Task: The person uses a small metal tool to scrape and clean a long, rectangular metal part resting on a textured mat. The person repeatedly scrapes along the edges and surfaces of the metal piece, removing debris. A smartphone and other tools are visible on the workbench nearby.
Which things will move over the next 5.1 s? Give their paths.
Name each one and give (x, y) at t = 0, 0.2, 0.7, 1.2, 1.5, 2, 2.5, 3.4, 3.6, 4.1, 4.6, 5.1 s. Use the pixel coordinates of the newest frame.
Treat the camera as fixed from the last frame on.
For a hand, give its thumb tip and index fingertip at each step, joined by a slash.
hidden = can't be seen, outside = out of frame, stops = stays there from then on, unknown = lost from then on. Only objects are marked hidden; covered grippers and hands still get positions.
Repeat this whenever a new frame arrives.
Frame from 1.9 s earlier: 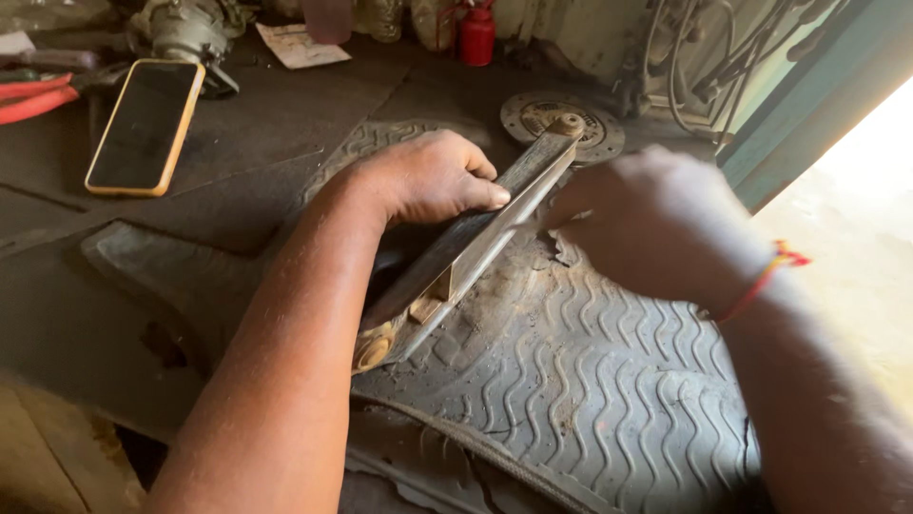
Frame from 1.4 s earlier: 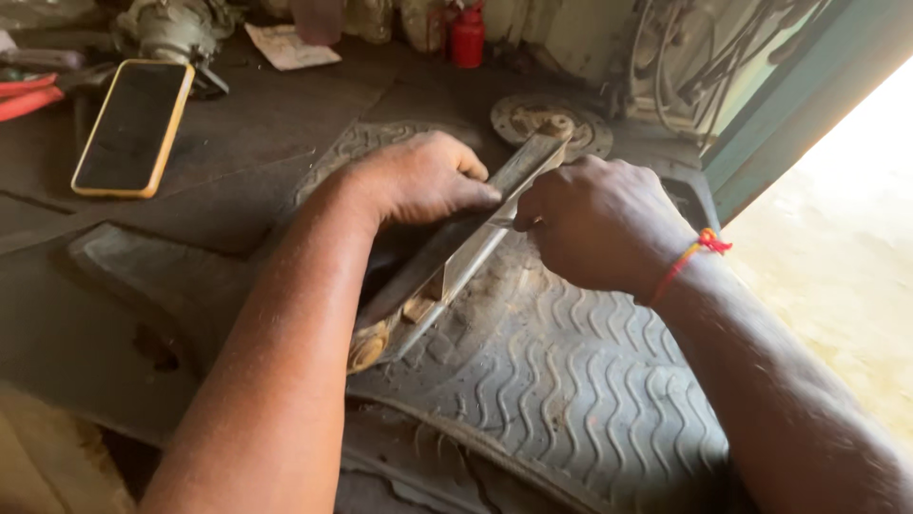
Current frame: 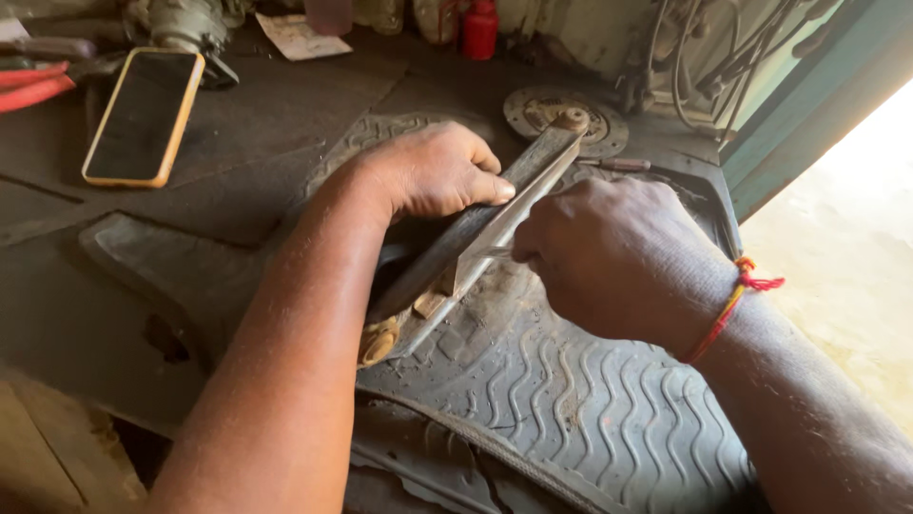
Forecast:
right hand: (551, 245)/(527, 249) (540, 232)/(535, 239) (549, 242)/(541, 255) (550, 245)/(527, 247) (542, 243)/(528, 244) (542, 245)/(524, 243) (542, 263)/(525, 264) (542, 274)/(511, 279) (549, 274)/(537, 280) (553, 265)/(528, 262) (538, 261)/(521, 263) (530, 268)/(515, 267)

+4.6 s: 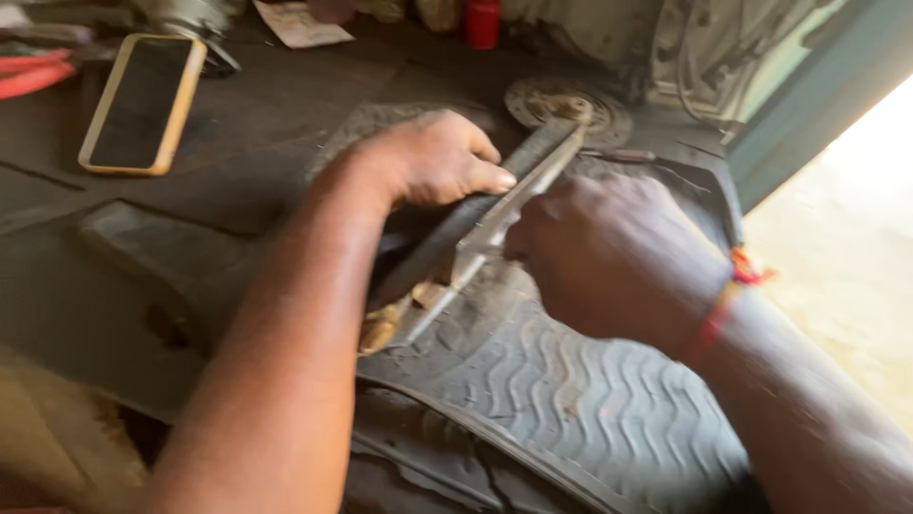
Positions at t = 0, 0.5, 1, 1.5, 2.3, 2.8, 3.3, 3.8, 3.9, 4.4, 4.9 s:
small thin metal scraper: (495, 251) (496, 247) (521, 217) (520, 217) (519, 231) (500, 255) (500, 252) (477, 271) (472, 275) (558, 207) (552, 198)
right hand: (534, 247)/(517, 250) (526, 255)/(511, 255) (551, 214)/(533, 204) (518, 220)/(517, 208) (514, 241)/(499, 222) (509, 258)/(491, 242) (502, 256)/(492, 247) (499, 268)/(485, 247) (490, 298)/(469, 265) (568, 228)/(553, 196) (553, 208)/(541, 184)

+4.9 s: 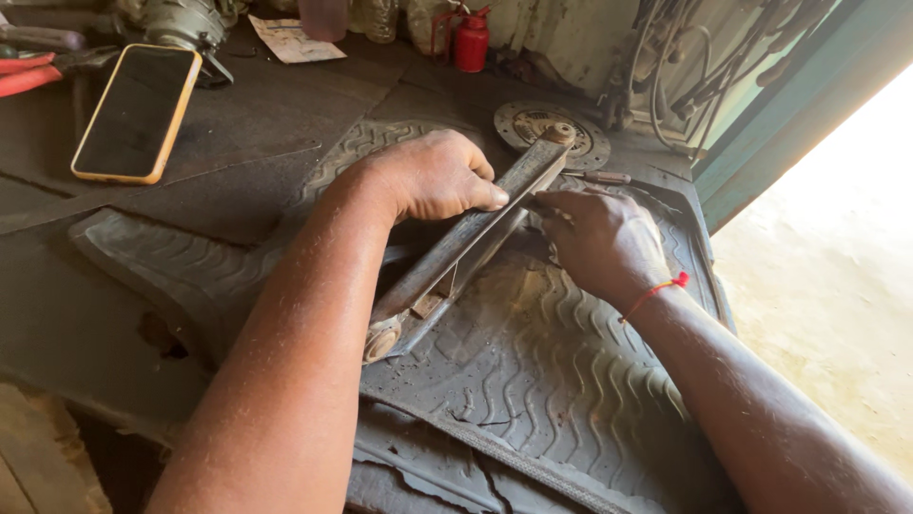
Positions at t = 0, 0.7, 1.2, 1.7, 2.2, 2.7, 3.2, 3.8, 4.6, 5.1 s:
small thin metal scraper: (545, 213) (531, 212) (531, 211) (514, 233) (504, 260) (490, 283) (489, 279) (552, 229) (585, 223) (563, 248)
right hand: (547, 223)/(534, 200) (535, 222)/(520, 206) (526, 219)/(516, 206) (512, 245)/(494, 225) (498, 256)/(486, 237) (493, 285)/(470, 268) (493, 284)/(478, 264) (556, 244)/(556, 209) (579, 206)/(541, 206) (516, 258)/(520, 237)

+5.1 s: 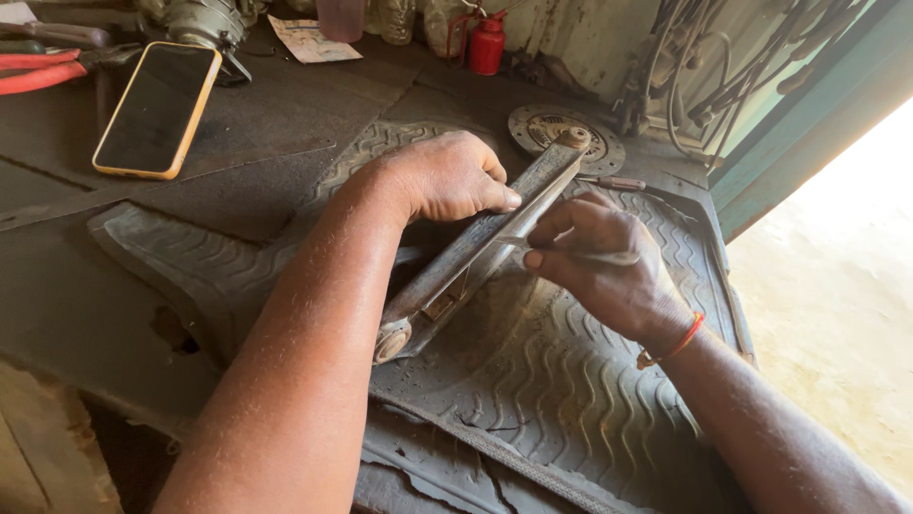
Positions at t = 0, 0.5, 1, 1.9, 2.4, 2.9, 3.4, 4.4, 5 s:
long metal suspension arm: (478, 244) (475, 244) (475, 245) (469, 246) (470, 248) (464, 247) (476, 233) (474, 255) (466, 264)
small thin metal scraper: (578, 253) (550, 272) (532, 284) (547, 252) (587, 219) (630, 191) (643, 196) (658, 191) (637, 184)
left hand: (514, 204)/(503, 195) (509, 203)/(496, 199) (510, 203)/(500, 191) (505, 205)/(494, 192) (512, 201)/(488, 187) (586, 194)/(570, 148) (548, 231)/(506, 203) (542, 217)/(511, 224) (531, 221)/(508, 227)
right hand: (530, 261)/(535, 241) (525, 263)/(515, 250) (530, 278)/(514, 255) (532, 254)/(525, 237) (572, 217)/(572, 196) (590, 182)/(590, 184) (604, 184)/(599, 179) (616, 193)/(611, 195) (602, 199)/(596, 203)

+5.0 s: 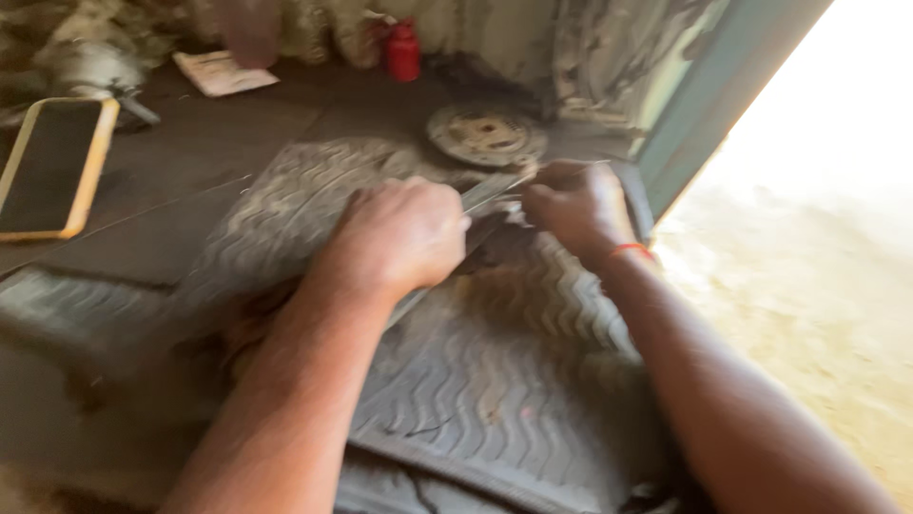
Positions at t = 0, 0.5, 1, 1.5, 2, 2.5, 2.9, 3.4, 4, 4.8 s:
small thin metal scraper: (565, 178) (565, 183) (571, 172) (556, 186) (550, 189) (547, 192) (545, 193) (540, 191) (537, 200) (565, 190)
right hand: (533, 197)/(531, 201) (529, 197)/(528, 202) (542, 191)/(544, 200) (525, 207)/(527, 200) (521, 201)/(519, 199) (516, 214)/(517, 212) (513, 207)/(516, 202) (511, 211)/(515, 210) (507, 220)/(505, 217) (523, 207)/(512, 204)

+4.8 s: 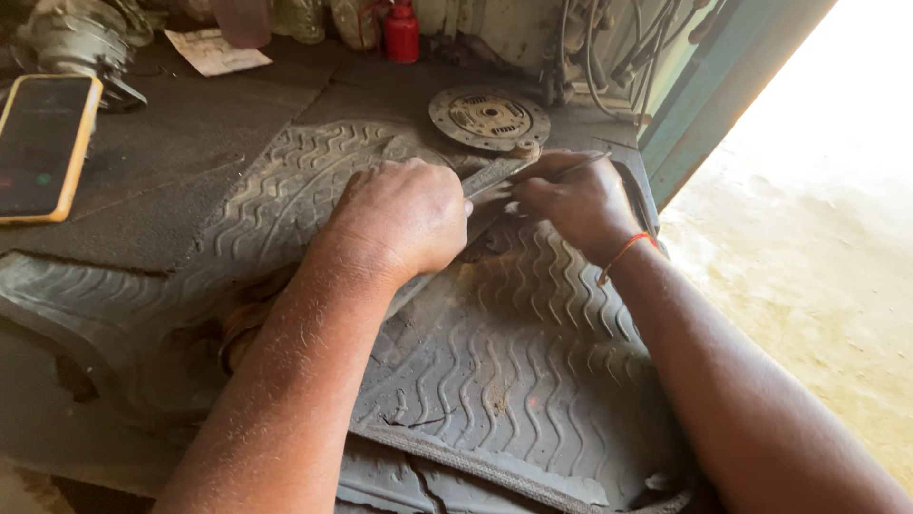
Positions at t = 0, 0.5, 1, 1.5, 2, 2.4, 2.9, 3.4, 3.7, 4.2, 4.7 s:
left hand: (460, 208)/(436, 218) (461, 209)/(436, 219) (467, 212)/(441, 217) (176, 250)/(160, 210) (5, 258)/(23, 246) (15, 239)/(21, 200) (22, 233)/(26, 191) (26, 239)/(27, 204) (17, 237)/(16, 196) (19, 235)/(20, 194) (8, 238)/(21, 198)

